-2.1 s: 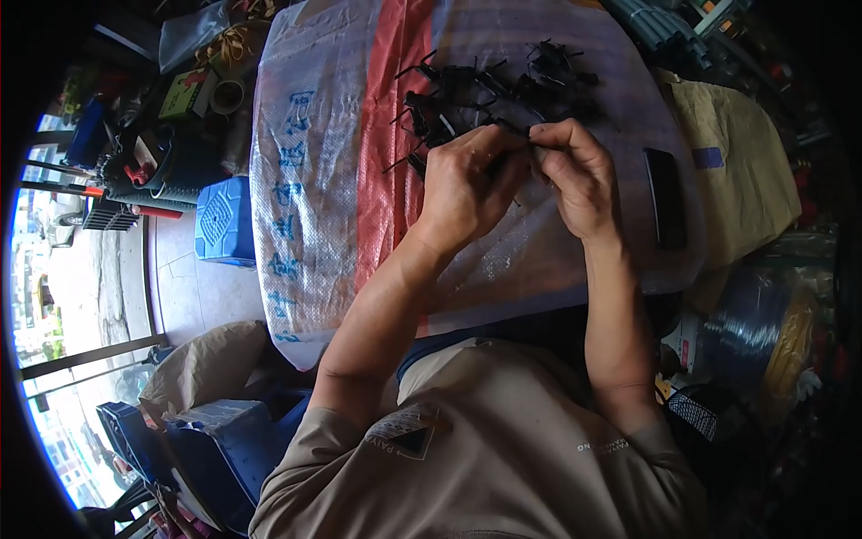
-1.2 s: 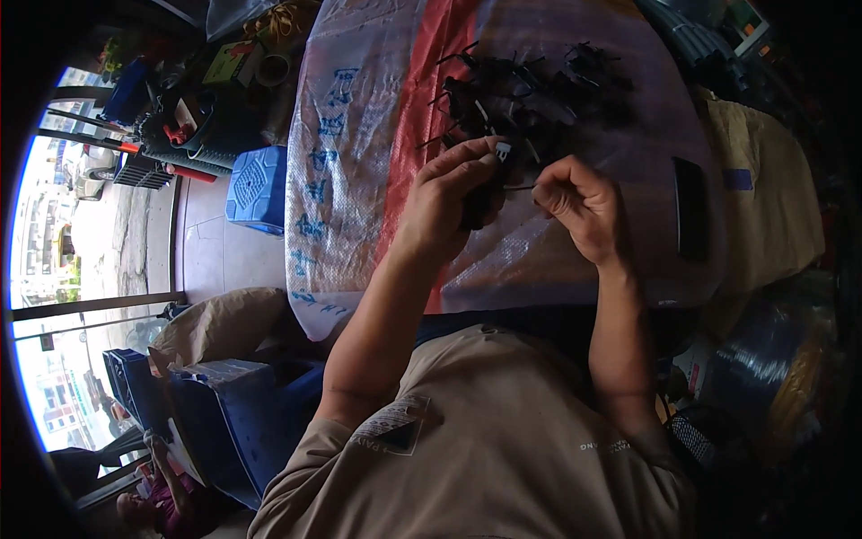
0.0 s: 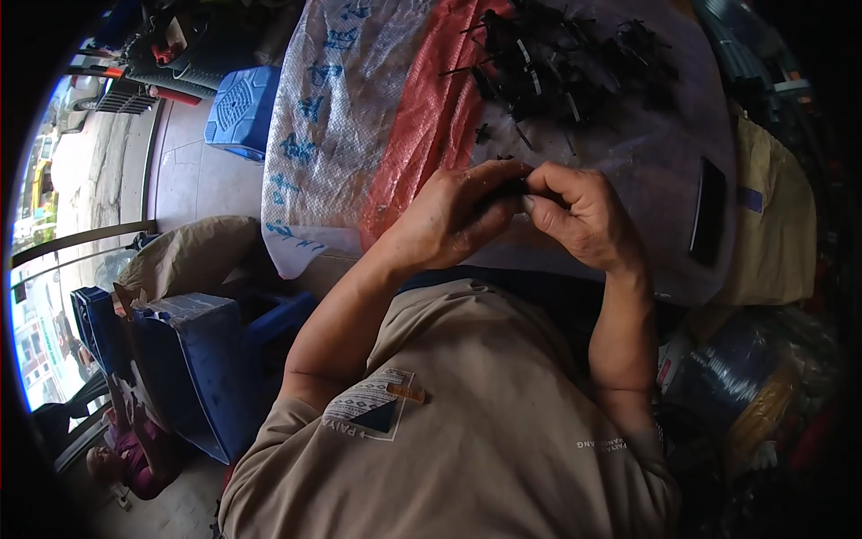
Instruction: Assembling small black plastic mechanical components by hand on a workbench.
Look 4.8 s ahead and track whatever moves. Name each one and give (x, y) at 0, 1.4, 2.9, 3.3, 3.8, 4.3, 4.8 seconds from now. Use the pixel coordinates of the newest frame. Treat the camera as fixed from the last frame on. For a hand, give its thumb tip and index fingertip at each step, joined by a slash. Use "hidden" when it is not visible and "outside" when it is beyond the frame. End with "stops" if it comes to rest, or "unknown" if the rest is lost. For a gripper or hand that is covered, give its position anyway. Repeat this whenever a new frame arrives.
black plastic component: hidden (551, 134) (570, 158) (555, 173) (549, 179) (508, 128) hidden
black plastic component: hidden hidden hidden hidden hidden (565, 107) (591, 133)
left hand: (508, 208)/(522, 166) (538, 146)/(541, 121) (545, 148)/(560, 153) (561, 190)/(562, 157) (551, 192)/(550, 171) (500, 89)/(511, 107) (596, 166)/(583, 118)
right hand: (531, 205)/(530, 201) (566, 158)/(572, 152) (580, 169)/(583, 148) (577, 173)/(571, 162) (572, 188)/(565, 167) (577, 118)/(580, 116) (610, 149)/(616, 132)

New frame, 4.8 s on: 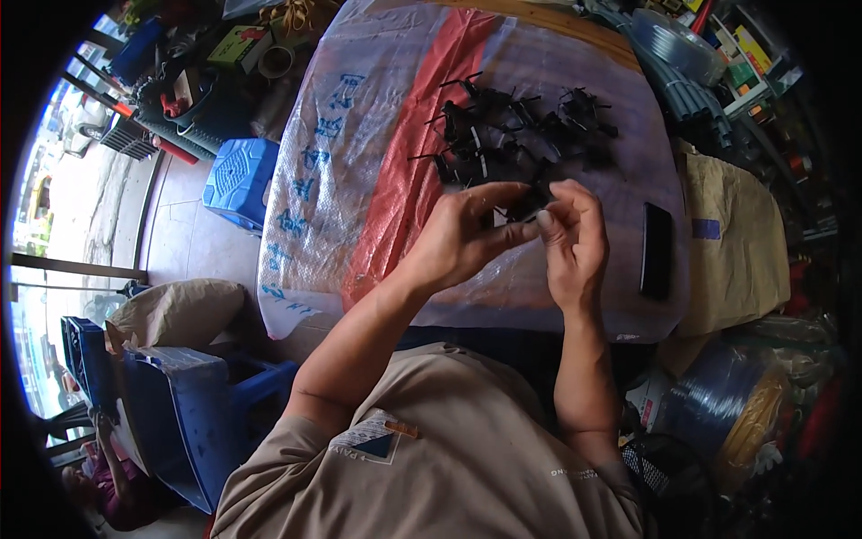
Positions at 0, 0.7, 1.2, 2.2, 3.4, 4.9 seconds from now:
black plastic component: (528, 203) (510, 226) (494, 216) (502, 261) hidden hidden
black plastic component: hidden hidden hidden hidden (542, 242) (505, 252)
left hand: (531, 230)/(522, 192) (512, 232)/(512, 223) (489, 210)/(504, 199) (499, 280)/(507, 248) (542, 250)/(551, 236) (505, 271)/(515, 238)
right hand: (545, 214)/(549, 199) (534, 230)/(530, 214) (517, 247)/(522, 236) (514, 267)/(512, 271) (560, 247)/(557, 230) (525, 259)/(522, 256)

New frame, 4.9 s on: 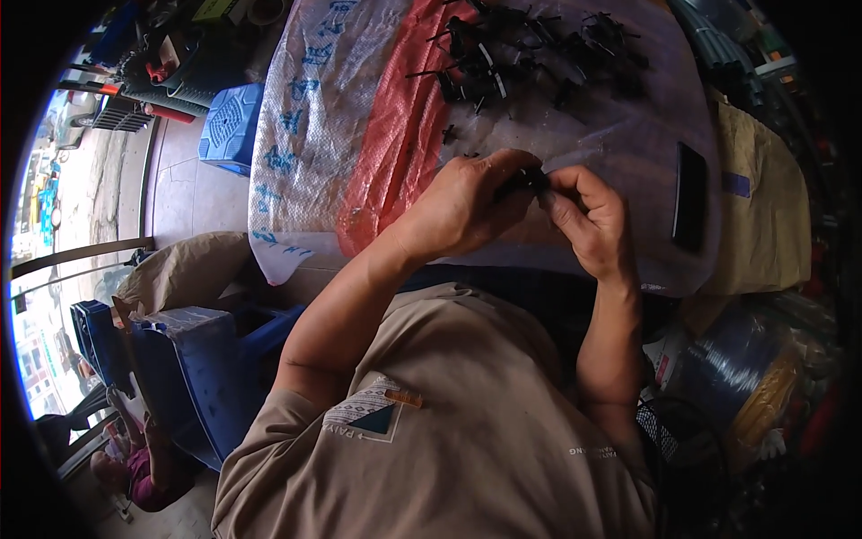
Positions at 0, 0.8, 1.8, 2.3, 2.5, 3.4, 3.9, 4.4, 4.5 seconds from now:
black plastic component: (524, 181) (499, 149) hidden hidden hidden hidden hidden hidden hidden
black plastic component: (564, 94) (564, 94) (556, 152) (538, 166) (543, 163) (518, 174) (230, 122) hidden hidden
black plastic component: hidden hidden hidden hidden hidden hidden hidden (493, 88) (475, 83)
left hand: (524, 202)/(536, 164) (520, 111)/(518, 111) (567, 166)/(563, 153) (548, 169)/(544, 163) (546, 165)/(543, 143) (520, 196)/(528, 160) (217, 108)/(231, 95) (418, 80)/(409, 60) (476, 104)/(462, 70)
right hand: (548, 190)/(544, 186) (580, 126)/(582, 125) (589, 152)/(581, 140) (577, 168)/(572, 155) (566, 157)/(565, 136) (542, 186)/(538, 187) (534, 92)/(535, 92) (520, 109)/(513, 97) (515, 123)/(511, 108)

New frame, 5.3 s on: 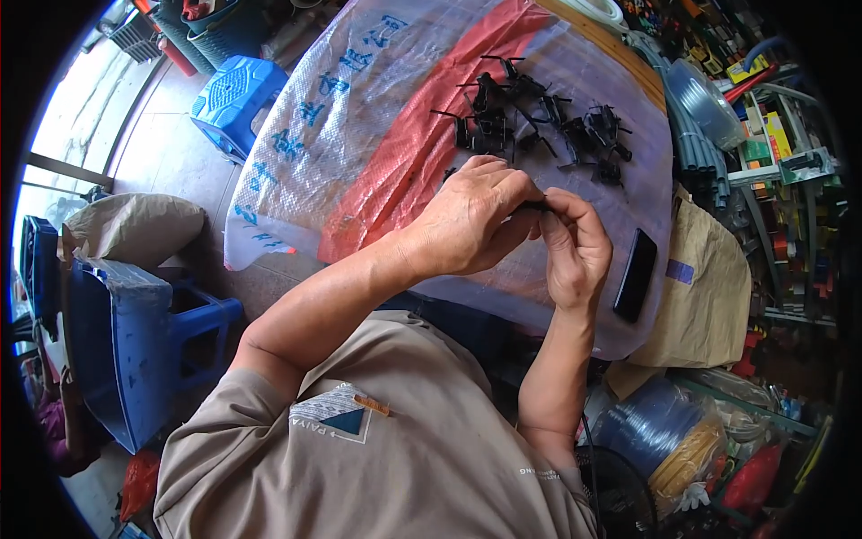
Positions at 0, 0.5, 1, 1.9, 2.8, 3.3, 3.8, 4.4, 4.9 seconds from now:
black plastic component: (533, 208) (532, 209) (516, 186) (493, 214) hidden hidden hidden hidden hidden
black plastic component: hidden hidden hidden (525, 141) (521, 178) (521, 193) (513, 202) (520, 223) (501, 224)
left hand: (528, 219)/(537, 201) (514, 218)/(525, 208) (509, 191)/(514, 179) (493, 234)/(501, 208) (472, 179)/(467, 185) (524, 220)/(504, 191) (515, 213)/(520, 202) (515, 208)/(516, 216) (497, 238)/(509, 213)
right hand: (547, 216)/(545, 200) (540, 213)/(538, 201) (536, 225)/(543, 205) (510, 227)/(506, 221) (538, 188)/(536, 168) (547, 208)/(545, 187) (536, 210)/(534, 196) (533, 231)/(529, 216) (516, 238)/(511, 233)

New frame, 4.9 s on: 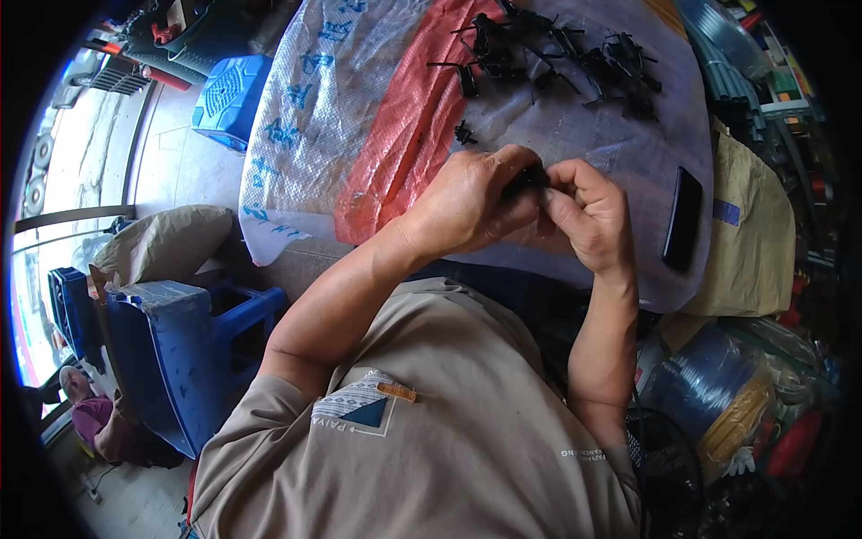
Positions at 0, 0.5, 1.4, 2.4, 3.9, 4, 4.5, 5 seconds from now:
black plastic component: (527, 179) (444, 146) hidden hidden hidden hidden hidden hidden
black plastic component: (545, 81) (557, 98) (553, 162) (495, 166) hidden hidden hidden hidden
black plastic component: hidden hidden (496, 112) (496, 112) (515, 145) (516, 149) (537, 174) (512, 173)
left hand: (526, 195)/(536, 165) (446, 98)/(463, 106) (552, 166)/(556, 154) (502, 175)/(512, 148) (530, 152)/(528, 138) (527, 155)/(524, 140) (528, 166)/(532, 165) (507, 194)/(509, 168)
right hand: (547, 192)/(541, 187) (546, 99)/(552, 90) (575, 167)/(569, 150) (530, 174)/(520, 166) (551, 151)/(543, 137) (548, 151)/(541, 136) (546, 176)/(546, 177) (530, 182)/(519, 181)

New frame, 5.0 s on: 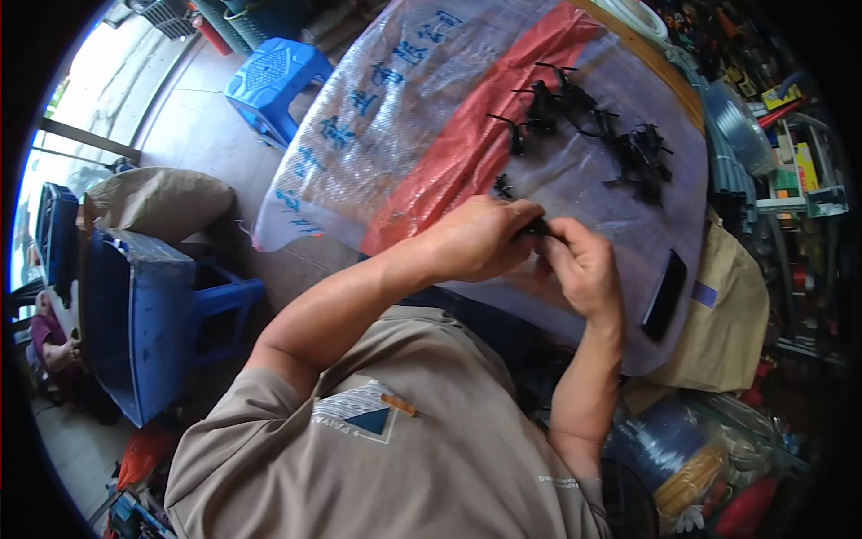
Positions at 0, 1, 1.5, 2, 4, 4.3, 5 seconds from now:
black plastic component: (516, 137) (519, 146) (595, 213) (589, 232) hidden hidden hidden
black plastic component: hidden hidden hidden hidden (578, 184) (594, 216) (578, 234)
left hand: (528, 243)/(533, 221) (307, 54)/(296, 56) (586, 223)/(581, 194) (582, 238)/(589, 225) (574, 185)/(566, 177) (589, 221)/(596, 211) (582, 251)/(591, 224)
right hand: (546, 238)/(537, 234) (521, 155)/(522, 139) (610, 226)/(608, 209) (599, 237)/(598, 222) (579, 213)/(581, 199) (599, 226)/(595, 222) (587, 249)/(583, 248)

